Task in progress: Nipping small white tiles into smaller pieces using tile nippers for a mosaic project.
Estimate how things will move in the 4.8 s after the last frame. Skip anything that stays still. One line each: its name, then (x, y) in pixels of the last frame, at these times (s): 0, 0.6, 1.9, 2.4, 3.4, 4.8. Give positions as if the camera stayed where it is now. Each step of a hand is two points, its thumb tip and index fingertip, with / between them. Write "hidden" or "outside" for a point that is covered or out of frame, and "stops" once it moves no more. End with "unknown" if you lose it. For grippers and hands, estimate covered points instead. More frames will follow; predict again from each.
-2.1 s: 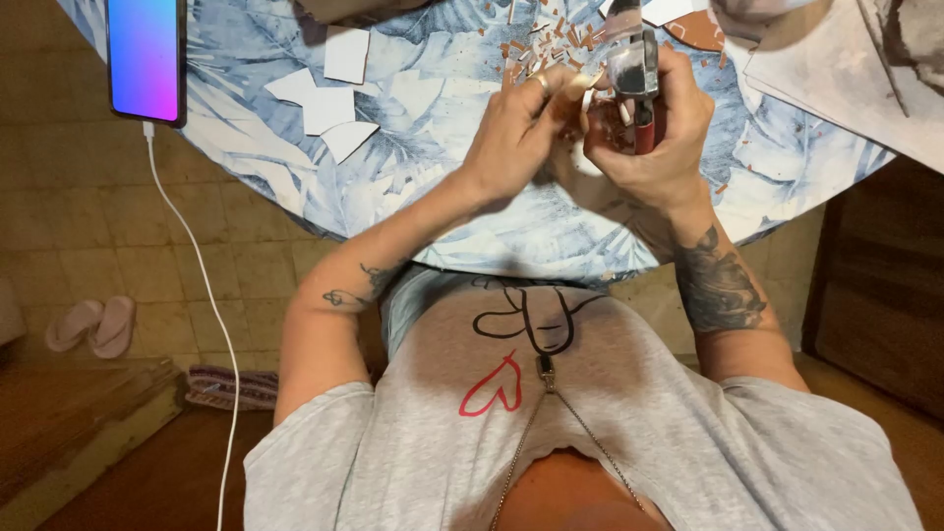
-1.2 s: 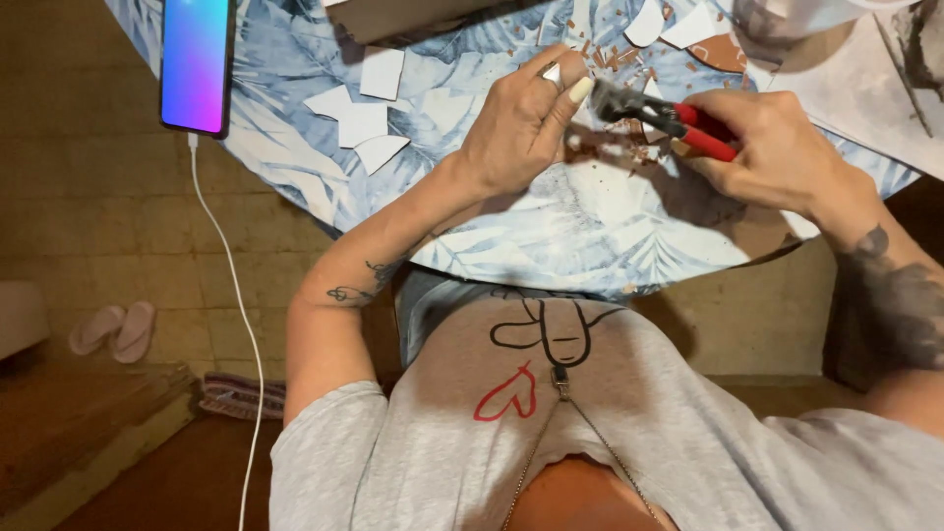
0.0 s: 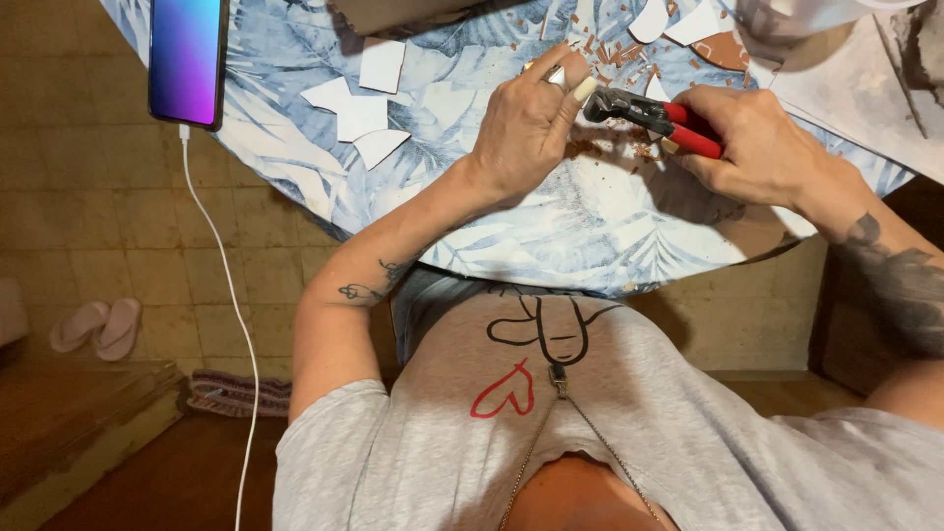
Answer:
red-handled tile nippers: (649, 117) (645, 116) (650, 119) (647, 119) (678, 89) (656, 117)
small white tile shard: (590, 81) (585, 82) (589, 90) (588, 90) (602, 111) (579, 89)
left hand: (587, 91)/(547, 141) (578, 90)/(545, 134) (581, 106)/(540, 156) (579, 101)/(534, 152) (593, 112)/(599, 139) (570, 100)/(563, 127)
right hand: (690, 153)/(688, 132) (670, 154)/(667, 115) (673, 153)/(668, 112) (685, 160)/(672, 127) (597, 123)/(631, 90) (708, 161)/(681, 103)

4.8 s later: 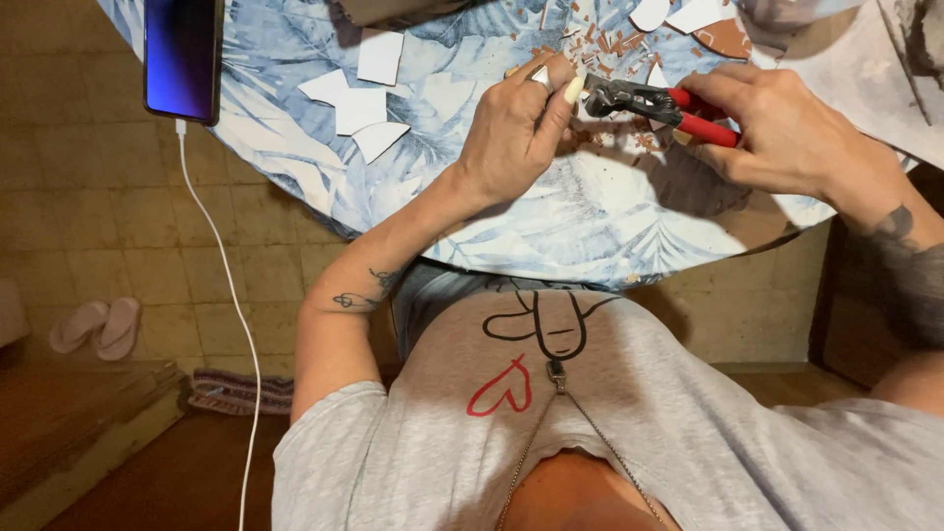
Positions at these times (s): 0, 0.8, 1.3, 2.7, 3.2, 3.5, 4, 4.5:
red-handled tile nippers: (658, 106) (656, 104) (656, 106) (660, 115) (659, 118) (659, 117) (704, 122) (758, 144)
small white tile shard: (581, 77) (581, 83) (585, 86) (561, 102) (592, 94) (592, 92) (512, 127) (450, 154)
left hand: (572, 89)/(564, 117) (576, 93)/(567, 111) (579, 94)/(567, 114) (559, 109)/(563, 118) (584, 94)/(578, 110) (585, 92)/(571, 116) (526, 122)/(519, 52) (488, 144)/(475, 158)
right hand: (711, 150)/(683, 92) (711, 145)/(688, 102) (706, 145)/(683, 97) (708, 157)/(691, 117) (704, 159)/(685, 117) (701, 159)/(683, 117) (708, 148)/(712, 111) (688, 170)/(687, 154)

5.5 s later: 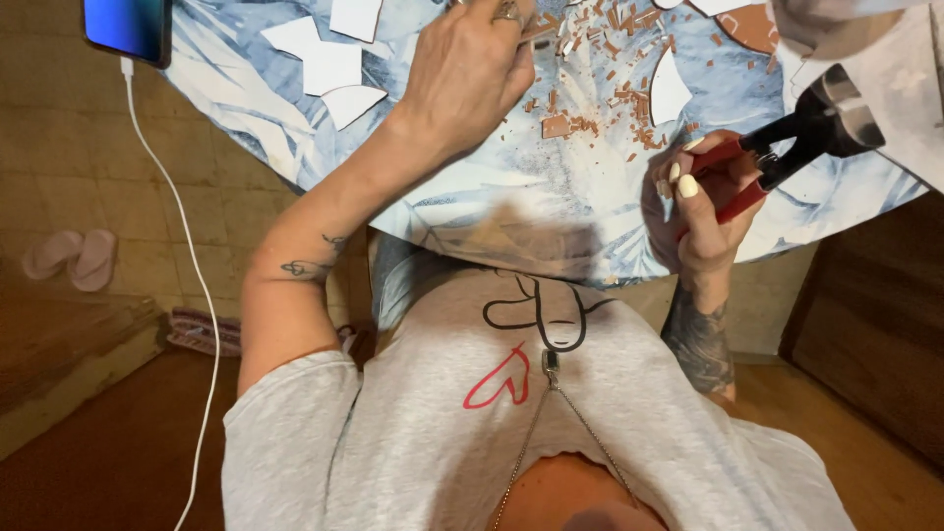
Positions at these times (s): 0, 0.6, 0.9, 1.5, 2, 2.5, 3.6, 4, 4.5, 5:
red-handled tile nippers: (779, 152) (669, 89) (647, 97) (639, 105) (635, 109) (635, 111) (659, 92) (771, 89) (762, 120) (757, 9)
small white tile piece: hidden (557, 56) (555, 77) (553, 88) (553, 96) (556, 98) (620, 117) (645, 124) (650, 140) hidden
left hand: (520, 51)/(515, 32) (542, 47)/(549, 51) (549, 64)/(551, 69) (542, 78)/(541, 83) (542, 84)/(540, 92) (534, 83)/(546, 90) (577, 27)/(636, 55) (642, 137)/(643, 105) (650, 147)/(617, 140) (607, 2)/(567, 41)
right hand: (683, 178)/(700, 150) (704, 141)/(694, 83) (684, 144)/(674, 83) (685, 153)/(672, 98) (674, 149)/(669, 100) (675, 154)/(679, 123) (613, 124)/(654, 88) (653, 122)/(691, 96) (641, 149)/(676, 128) (734, 51)/(746, 38)

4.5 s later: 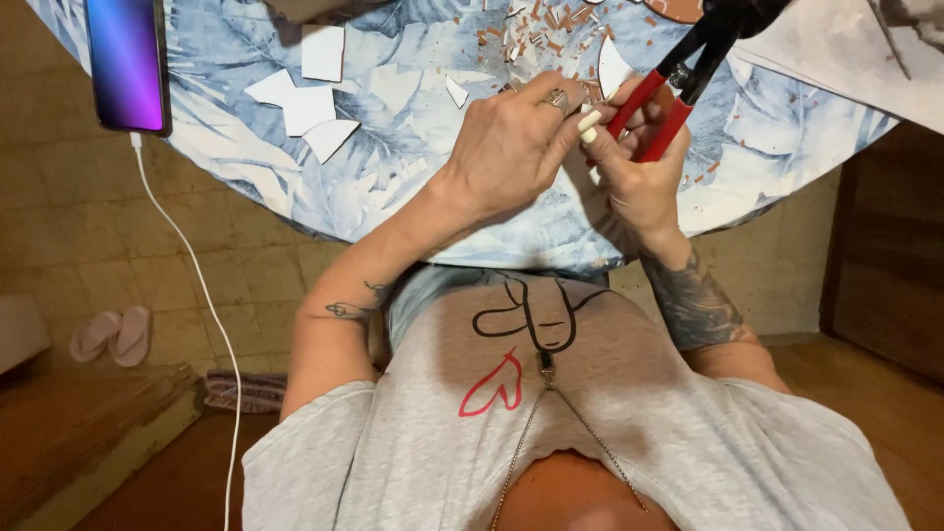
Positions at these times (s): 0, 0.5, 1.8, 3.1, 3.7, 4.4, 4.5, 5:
red-handled tile nippers: (686, 77) outside (582, 48) stops
small white tile piece: (590, 115) hidden (524, 27) (530, 37) stops
left hand: (588, 120)/(562, 122) outside/(480, 36) (522, 12)/(494, 48) (521, 22)/(515, 47) (523, 20)/(506, 56) (513, 25)/(506, 56) stops
right hand: (584, 125)/(613, 101) (650, 22)/(659, 10) (625, 90)/(606, 17) (627, 90)/(609, 31) (626, 91)/(610, 27) (632, 87)/(614, 42) stops

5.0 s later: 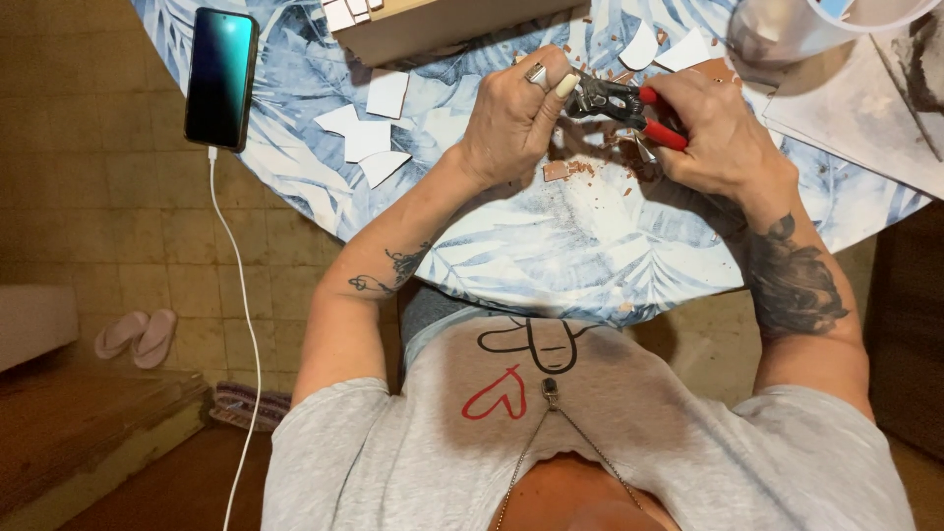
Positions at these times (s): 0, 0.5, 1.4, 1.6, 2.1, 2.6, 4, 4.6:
red-handled tile nippers: (627, 106) (626, 104) (699, 96) (697, 101) (656, 93) (635, 98) stops
small white tile piece: (572, 87) (566, 86) (629, 108) (635, 103) (588, 74) (576, 80) stops
left hand: (567, 78)/(550, 102) (559, 72)/(537, 105) (618, 106)/(623, 134) (621, 114)/(635, 134) (577, 78)/(575, 97) (568, 63)/(563, 90) (575, 73)/(557, 104) (566, 74)/(551, 102)
right hand: (663, 142)/(650, 97) (657, 134)/(636, 83) (618, 124)/(653, 92) (626, 119)/(647, 105) (670, 125)/(664, 75) (673, 133)/(661, 79) (670, 139)/(661, 99) (662, 138)/(654, 89)

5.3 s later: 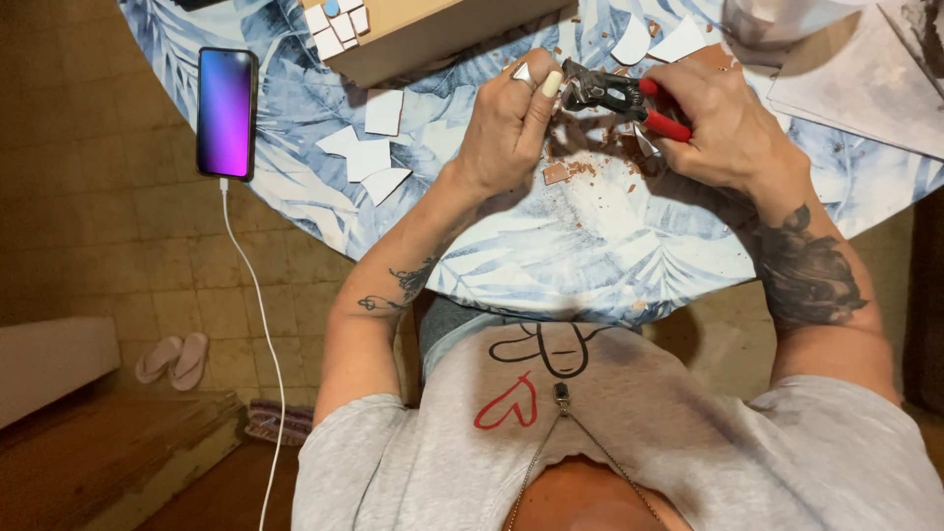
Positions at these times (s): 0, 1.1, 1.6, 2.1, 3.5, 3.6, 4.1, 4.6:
red-handled tile nippers: (625, 99) (624, 98) (634, 91) (675, 86) (670, 81) (670, 81) (681, 83) (642, 78)
small white tile piece: (562, 89) (553, 89) (555, 78) hidden (600, 132) (599, 126) (599, 124) hidden
left hand: (550, 77)/(542, 110) (541, 81)/(541, 105) (549, 75)/(540, 108) (553, 81)/(544, 121) (591, 129)/(586, 140) (594, 128)/(584, 138) (573, 97)/(590, 131) (538, 69)/(532, 91)
right hand: (665, 133)/(651, 87) (663, 122)/(655, 107) (664, 124)/(651, 84) (669, 115)/(675, 102) (610, 133)/(619, 102) (608, 134)/(619, 97) (610, 130)/(629, 92) (658, 117)/(641, 77)

